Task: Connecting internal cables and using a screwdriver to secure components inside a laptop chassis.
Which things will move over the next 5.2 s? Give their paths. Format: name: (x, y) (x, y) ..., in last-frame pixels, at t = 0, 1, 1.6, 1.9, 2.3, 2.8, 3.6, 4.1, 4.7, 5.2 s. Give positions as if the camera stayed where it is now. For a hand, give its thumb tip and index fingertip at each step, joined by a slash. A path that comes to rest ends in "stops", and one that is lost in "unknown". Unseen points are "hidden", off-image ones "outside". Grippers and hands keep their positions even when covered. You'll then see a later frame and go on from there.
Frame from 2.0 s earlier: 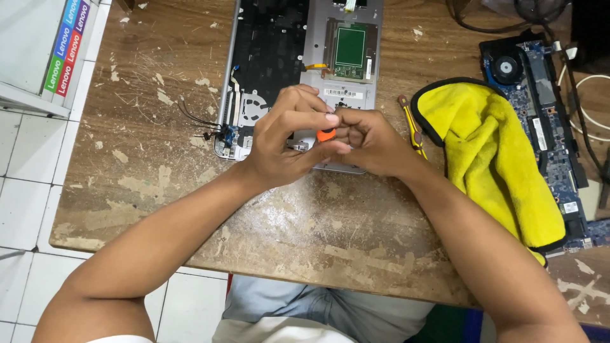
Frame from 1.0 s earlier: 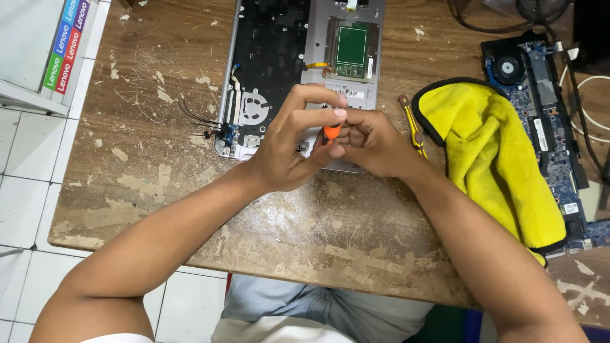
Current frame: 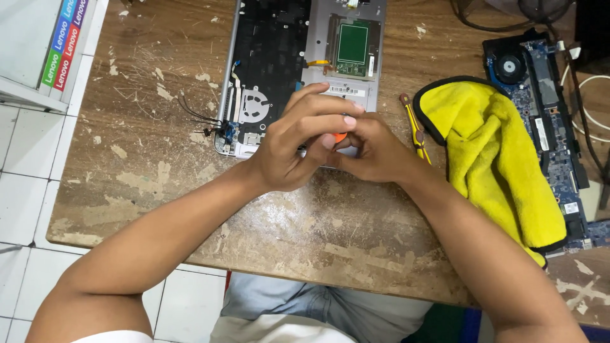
left hand: (336, 140)/(355, 121) (331, 134)/(349, 109) (341, 136)/(352, 114) (346, 150)/(346, 117) (353, 153)/(347, 128) (348, 148)/(345, 125) (343, 147)/(355, 112) (338, 154)/(357, 112) (336, 157)/(357, 115) (333, 153)/(355, 111)
right hand: (323, 158)/(319, 139) (334, 149)/(319, 141) (338, 155)/(324, 150) (330, 152)/(311, 139) (324, 157)/(314, 134) (323, 156)/(312, 132) (329, 149)/(318, 143) (326, 149)/(328, 148) (324, 164)/(313, 134) (332, 146)/(318, 131)

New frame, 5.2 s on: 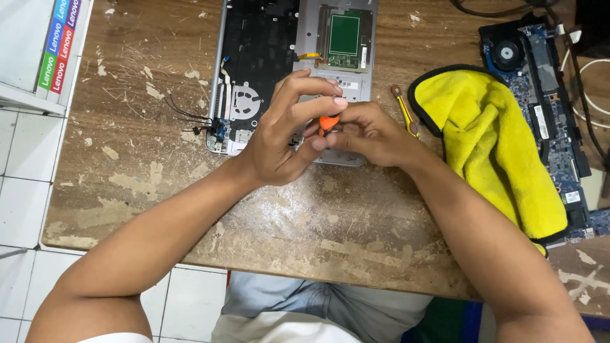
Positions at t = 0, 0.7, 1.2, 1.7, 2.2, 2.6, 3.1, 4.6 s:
left hand: (324, 148)/(345, 104) (323, 147)/(346, 104) (323, 145)/(344, 105) (320, 146)/(342, 104) (322, 145)/(345, 102) (322, 144)/(344, 99) (321, 144)/(344, 101) (340, 140)/(335, 114)
right hand: (325, 141)/(311, 126) (327, 146)/(322, 142) (328, 152)/(314, 131) (322, 147)/(307, 120) (318, 150)/(304, 114) (325, 129)/(316, 128) (332, 139)/(318, 124) (312, 149)/(307, 127)

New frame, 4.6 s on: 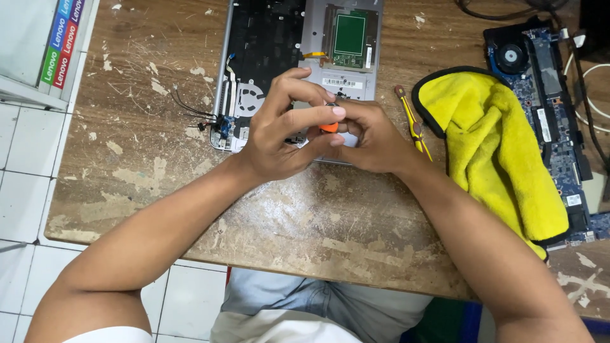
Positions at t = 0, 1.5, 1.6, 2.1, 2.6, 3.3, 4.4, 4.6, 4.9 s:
left hand: (345, 138)/(341, 112) (343, 135)/(347, 111) (345, 138)/(345, 109) (328, 141)/(352, 114) (324, 132)/(351, 112) stops
right hand: (316, 147)/(311, 125) (319, 152)/(308, 126) (319, 152)/(311, 124) (313, 150)/(320, 136) (316, 147)/(323, 130) (324, 147)/(316, 123) (325, 145)/(315, 123) (321, 153)/(310, 130) (323, 148)/(317, 138)

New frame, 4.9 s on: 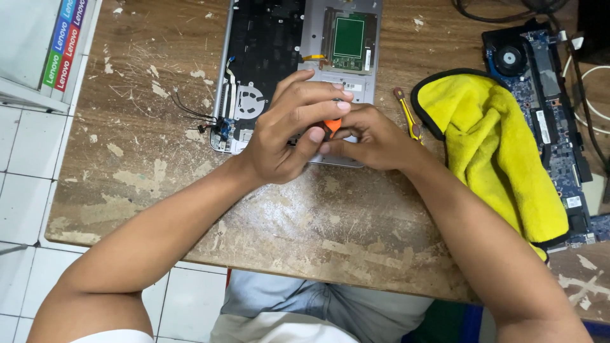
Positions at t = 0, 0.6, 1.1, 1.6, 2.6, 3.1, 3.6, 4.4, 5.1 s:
right hand: (323, 150)/(317, 140) (328, 145)/(314, 130) (316, 158)/(311, 126) (317, 149)/(325, 133) (321, 149)/(316, 132) (322, 146)/(313, 130) (318, 155)/(309, 123) (313, 146)/(323, 139) (323, 152)/(309, 137)

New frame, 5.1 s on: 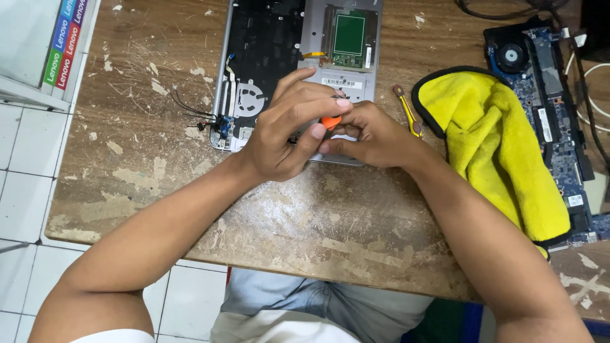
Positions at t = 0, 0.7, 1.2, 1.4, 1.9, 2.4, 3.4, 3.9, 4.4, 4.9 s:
left hand: (319, 129)/(345, 105) (319, 131)/(346, 107) (318, 129)/(344, 106) (319, 129)/(346, 108) (320, 130)/(347, 110) (319, 129)/(346, 108) (318, 127)/(343, 101) (319, 126)/(344, 101) (343, 139)/(337, 107) (346, 140)/(340, 117)
right hand: (323, 150)/(309, 135) (321, 157)/(306, 129) (325, 148)/(310, 128) (319, 156)/(307, 126) (320, 158)/(305, 134) (322, 151)/(312, 137) (318, 152)/(310, 126) (322, 146)/(317, 139) (322, 144)/(308, 133) (315, 152)/(303, 121)

